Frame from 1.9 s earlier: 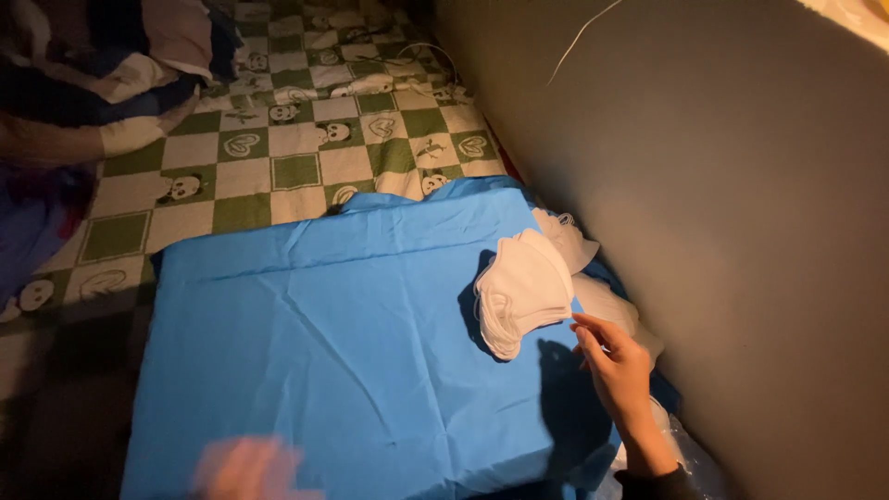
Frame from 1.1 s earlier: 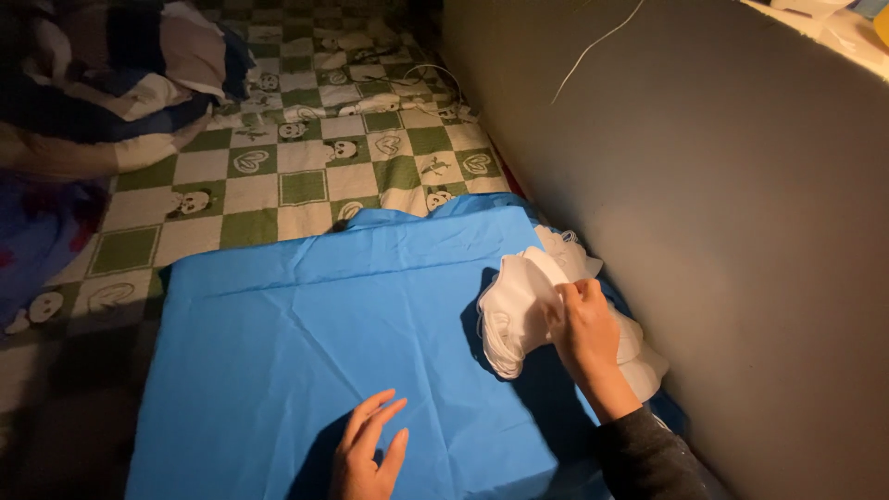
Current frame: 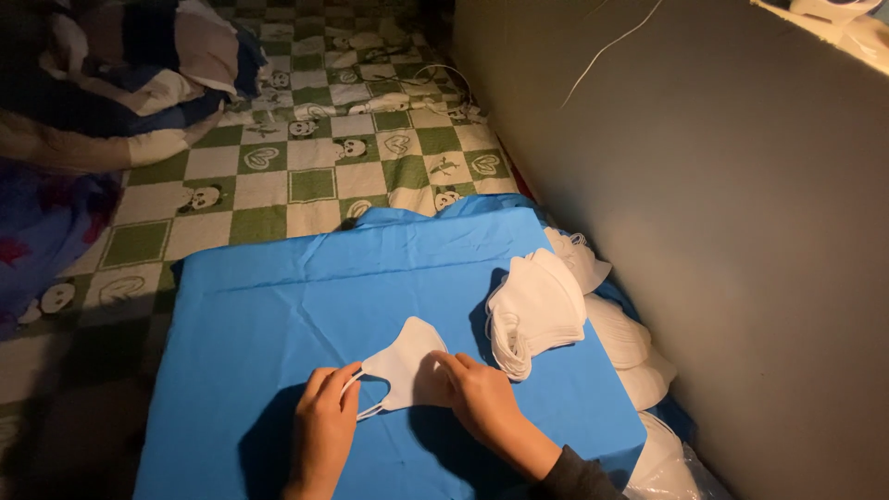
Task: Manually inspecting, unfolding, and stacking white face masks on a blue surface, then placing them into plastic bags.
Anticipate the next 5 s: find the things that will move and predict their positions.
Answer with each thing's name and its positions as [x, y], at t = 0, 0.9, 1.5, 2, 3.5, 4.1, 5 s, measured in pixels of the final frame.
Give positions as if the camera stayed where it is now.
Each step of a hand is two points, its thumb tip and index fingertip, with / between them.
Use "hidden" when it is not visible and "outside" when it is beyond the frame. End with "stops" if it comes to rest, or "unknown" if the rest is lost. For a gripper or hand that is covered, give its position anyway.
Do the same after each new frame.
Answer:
white face mask: [542, 297] [537, 295] [538, 293] [539, 294] [398, 357] [403, 368] [387, 367]
right hand: [460, 383]/[436, 356] [540, 311]/[561, 290] [538, 313]/[561, 288] [538, 313]/[560, 288] [463, 358]/[457, 327] [460, 376]/[445, 350] [561, 307]/[572, 284]

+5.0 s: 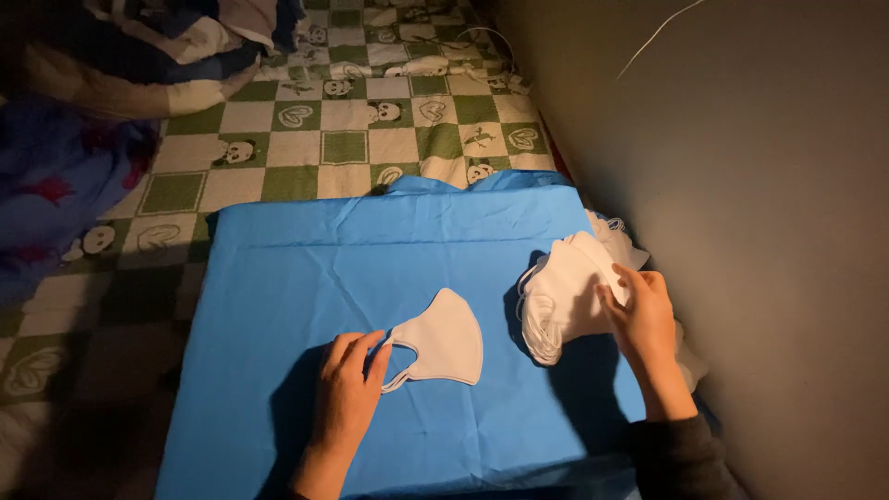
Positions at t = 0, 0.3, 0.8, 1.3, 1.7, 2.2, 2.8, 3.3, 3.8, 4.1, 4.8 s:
white face mask: [578, 285] [580, 283] [574, 281] [437, 346] [422, 343] [419, 344] [439, 333] [439, 333] [439, 333] [439, 333] hidden
white face mask: hidden hidden hidden [571, 288] [571, 288] [571, 288] [571, 288] [577, 280] [560, 289] [474, 337] [439, 342]
left hand: [386, 350]/[381, 333] [387, 349]/[380, 331] [386, 349]/[375, 322] [414, 385]/[392, 311] [382, 346]/[387, 329] [380, 355]/[387, 333] [387, 353]/[381, 330] [387, 353]/[380, 331] [393, 352]/[379, 319] [402, 379]/[394, 313] [379, 353]/[387, 332]
right hand: [598, 291]/[612, 269] [589, 296]/[603, 281] [606, 290]/[605, 291] [511, 339]/[508, 341] [487, 344]/[481, 319] [490, 350]/[470, 335] [572, 306]/[581, 290] [579, 300]/[600, 283] [591, 294]/[591, 298] [532, 337]/[528, 337] [485, 350]/[471, 326]

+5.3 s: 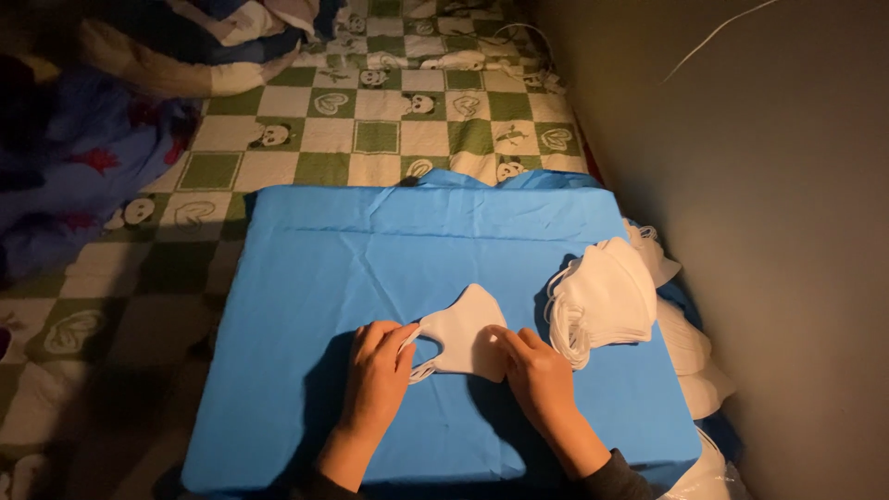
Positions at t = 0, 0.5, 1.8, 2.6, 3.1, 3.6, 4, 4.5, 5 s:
white face mask: [608, 294] [608, 294] [607, 285] [605, 283] [575, 307] [467, 338] stops
left hand: [408, 347]/[415, 325] [416, 344]/[409, 320] [415, 344]/[408, 319] [415, 345]/[408, 319] [433, 358]/[421, 313] [424, 361]/[424, 348] [416, 346]/[423, 326] [408, 337]/[410, 319] [403, 348]/[415, 325]
right hand: [516, 352]/[495, 330] [617, 296]/[645, 269] [611, 299]/[625, 294] [610, 298]/[637, 268] [616, 312]/[602, 310] [515, 347]/[504, 337] [514, 340]/[510, 313] [506, 342]/[501, 313] [508, 345]/[496, 326]

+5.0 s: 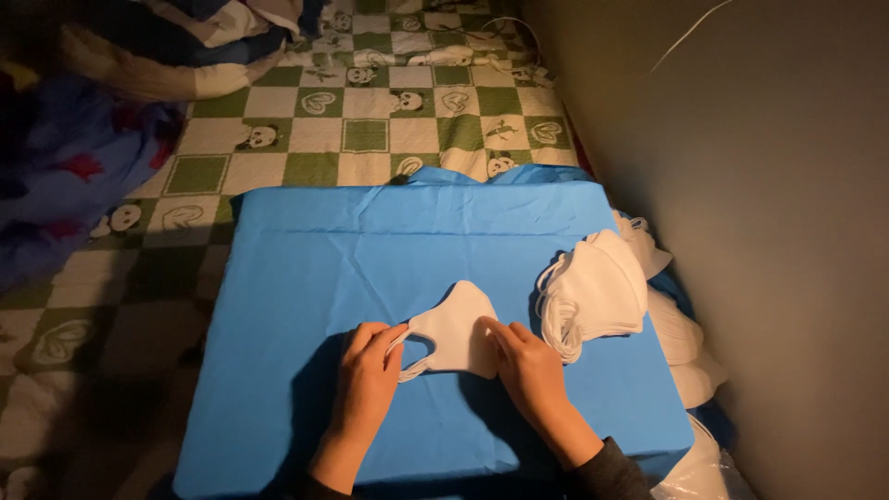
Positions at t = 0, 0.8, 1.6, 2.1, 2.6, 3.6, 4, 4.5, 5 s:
white face mask: [600, 287] [600, 287] [597, 281] [595, 287] [469, 326] [457, 331] stops
left hand: [394, 347]/[406, 324] [405, 343]/[397, 318] [404, 343]/[395, 314] [411, 344]/[401, 312] [419, 358]/[416, 313] [394, 348]/[406, 323] [405, 344]/[398, 322] stops
right hand: [500, 341]/[487, 322] [605, 300]/[636, 271] [603, 302]/[625, 279] [623, 300]/[615, 299] [512, 328]/[516, 302] [495, 344]/[484, 328] [550, 329]/[551, 299] [603, 300]/[622, 293] [622, 292]/[621, 298]

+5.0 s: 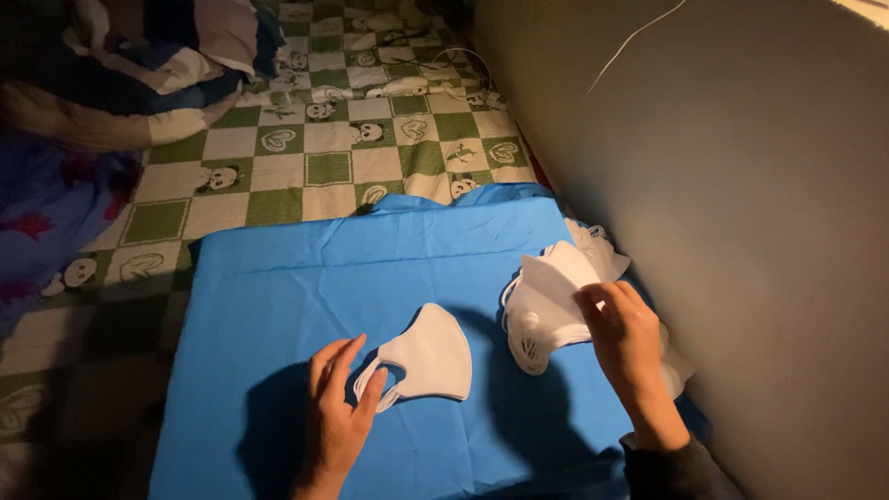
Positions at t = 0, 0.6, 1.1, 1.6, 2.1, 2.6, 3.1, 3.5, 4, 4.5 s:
white face mask: [553, 294] [429, 350] [428, 357] [430, 357] [429, 357] [429, 357] [429, 357] [429, 357] hidden hidden
white face mask: hidden [560, 298] [560, 298] [560, 298] [558, 291] [558, 290] [556, 293] [487, 345] [425, 356] [429, 356]
left hand: [379, 375]/[363, 341] [362, 371]/[355, 340] [367, 374]/[374, 352] [376, 379]/[370, 352] [374, 374]/[364, 349] [373, 373]/[361, 348] [371, 372]/[357, 345] [391, 415]/[357, 335] [360, 370]/[361, 355] [369, 381]/[370, 353]
right hand: [580, 299]/[580, 305] [470, 355]/[465, 329] [469, 359]/[458, 343] [476, 364]/[468, 340] [570, 314]/[591, 288] [566, 314]/[585, 288] [577, 306]/[585, 296] [557, 372]/[535, 343] [471, 360]/[464, 327] [481, 367]/[456, 345]

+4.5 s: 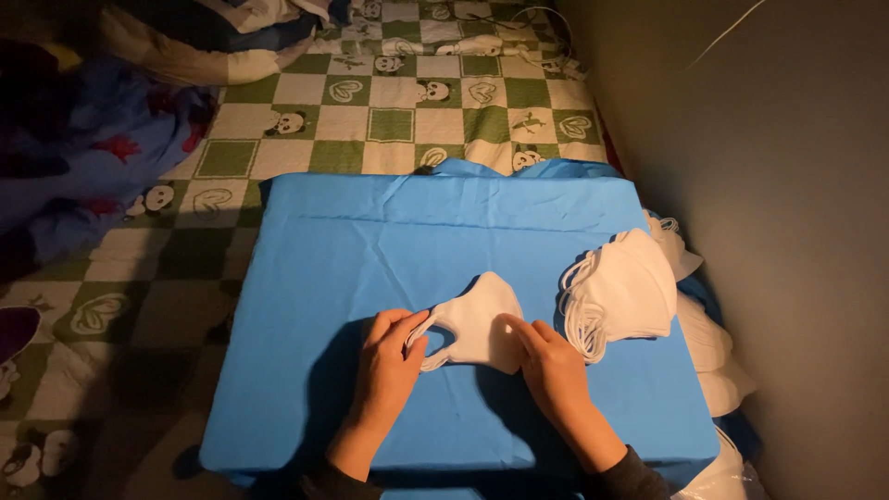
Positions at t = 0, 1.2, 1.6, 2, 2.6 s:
white face mask: [629, 287] [627, 279] [629, 281] [498, 318] [481, 327]
left hand: [419, 338]/[424, 312] [421, 333]/[412, 303] [432, 337]/[419, 302] [441, 354]/[433, 312] [419, 332]/[429, 314]
right hand: [530, 344]/[509, 318] [631, 305]/[654, 282] [659, 299]/[653, 300] [550, 343]/[542, 313] [523, 336]/[518, 305]

